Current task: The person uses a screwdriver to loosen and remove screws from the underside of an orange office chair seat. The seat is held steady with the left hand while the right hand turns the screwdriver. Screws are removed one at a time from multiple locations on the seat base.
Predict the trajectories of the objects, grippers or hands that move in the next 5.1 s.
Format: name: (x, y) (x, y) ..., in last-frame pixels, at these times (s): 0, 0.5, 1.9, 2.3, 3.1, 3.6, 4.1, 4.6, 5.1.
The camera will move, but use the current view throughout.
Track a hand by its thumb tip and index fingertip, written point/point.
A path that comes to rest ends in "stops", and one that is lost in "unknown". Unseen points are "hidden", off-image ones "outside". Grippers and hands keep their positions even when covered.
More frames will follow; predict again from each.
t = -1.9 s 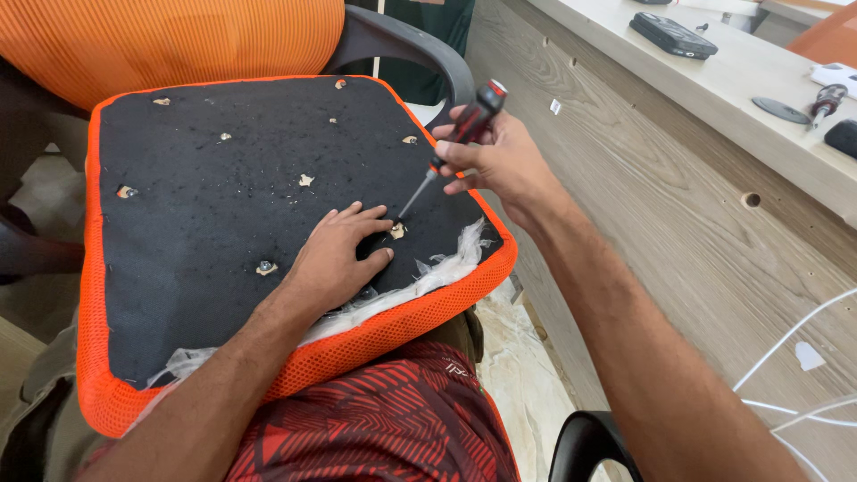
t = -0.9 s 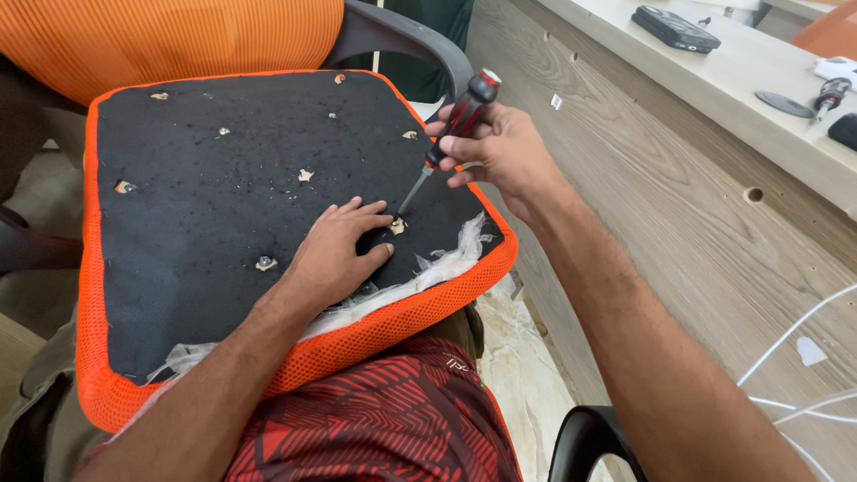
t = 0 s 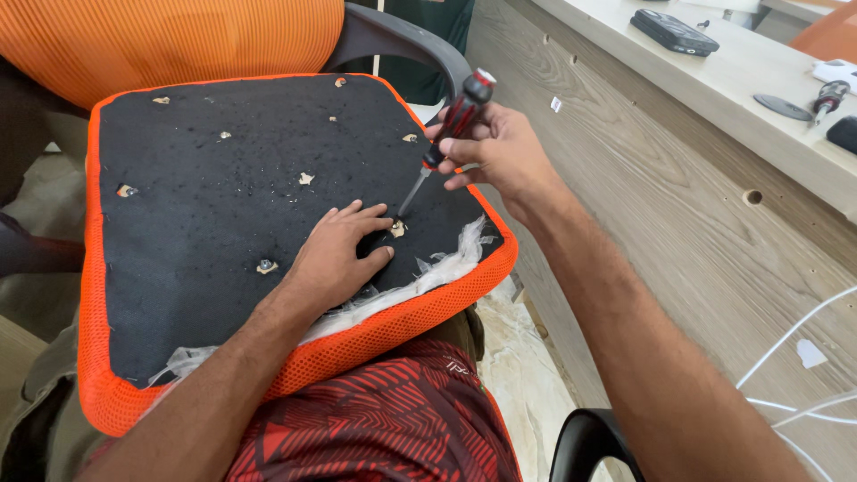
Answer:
right hand: (441, 144)/(445, 118) (443, 146)/(457, 132) (440, 146)/(446, 125) (436, 147)/(452, 127) (438, 143)/(446, 122) (444, 140)/(462, 122) (439, 148)/(449, 131) (440, 145)/(454, 131) (438, 148)/(446, 129)

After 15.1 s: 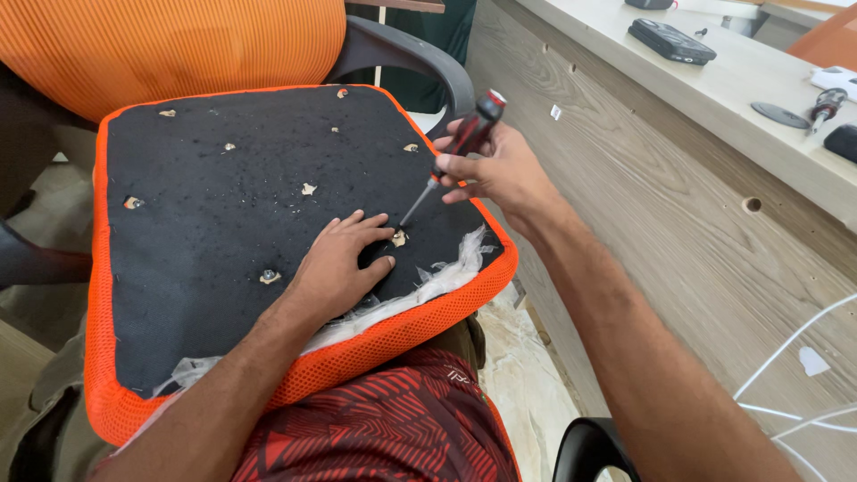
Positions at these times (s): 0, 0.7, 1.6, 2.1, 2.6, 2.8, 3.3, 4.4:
right hand: (441, 160)/(453, 133) (440, 163)/(444, 143) (440, 164)/(444, 144) (441, 162)/(449, 139) (443, 158)/(452, 142) (438, 162)/(445, 146) (442, 156)/(448, 136) (442, 162)/(454, 150)

